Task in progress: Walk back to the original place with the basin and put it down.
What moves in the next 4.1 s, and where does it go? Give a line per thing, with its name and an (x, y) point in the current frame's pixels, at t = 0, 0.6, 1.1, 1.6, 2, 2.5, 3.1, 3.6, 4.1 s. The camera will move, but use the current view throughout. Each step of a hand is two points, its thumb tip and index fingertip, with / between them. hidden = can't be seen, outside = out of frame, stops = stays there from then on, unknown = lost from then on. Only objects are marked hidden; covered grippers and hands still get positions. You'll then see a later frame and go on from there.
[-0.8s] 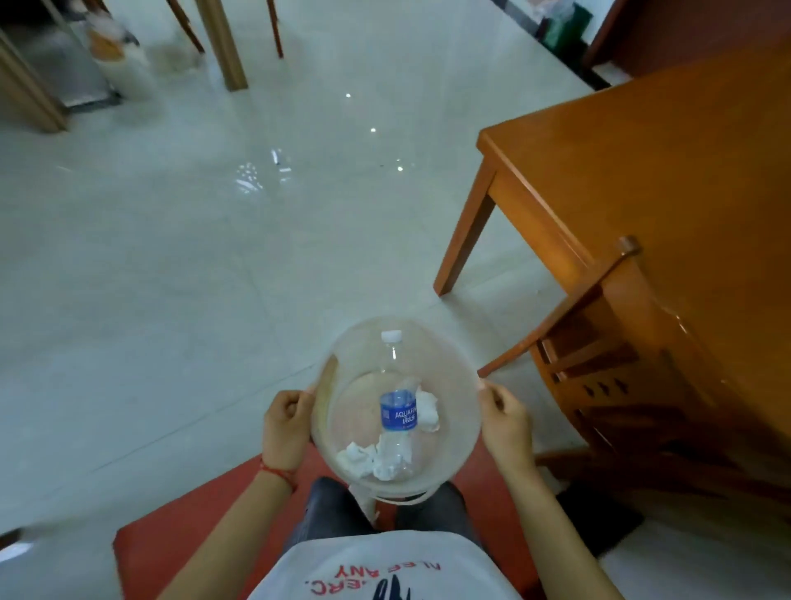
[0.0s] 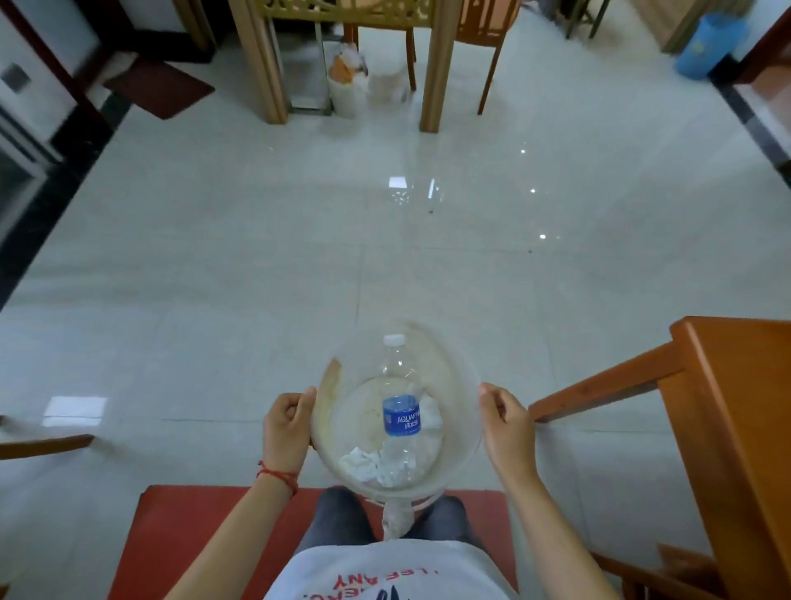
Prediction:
translucent plastic basin: (397, 409) (426, 247) (479, 178) (579, 165) (639, 186) (665, 221) (616, 310) (596, 352) (587, 363)
left hand: (311, 387)/(314, 408) (367, 212)/(367, 228) (437, 143)/(434, 156) (553, 124)/(547, 133) (634, 145)/(623, 150) (675, 189)/(661, 192) (623, 280)/(617, 284) (597, 324)/(594, 327) (586, 333)/(584, 335)
right hand: (481, 387)/(471, 393) (496, 238)/(490, 241) (542, 187)/(536, 189) (635, 191)/(631, 196) (677, 224)/(672, 231) (686, 257)/(677, 266) (623, 343)/(619, 348) (603, 382)/(600, 387) (593, 390)/(591, 397)

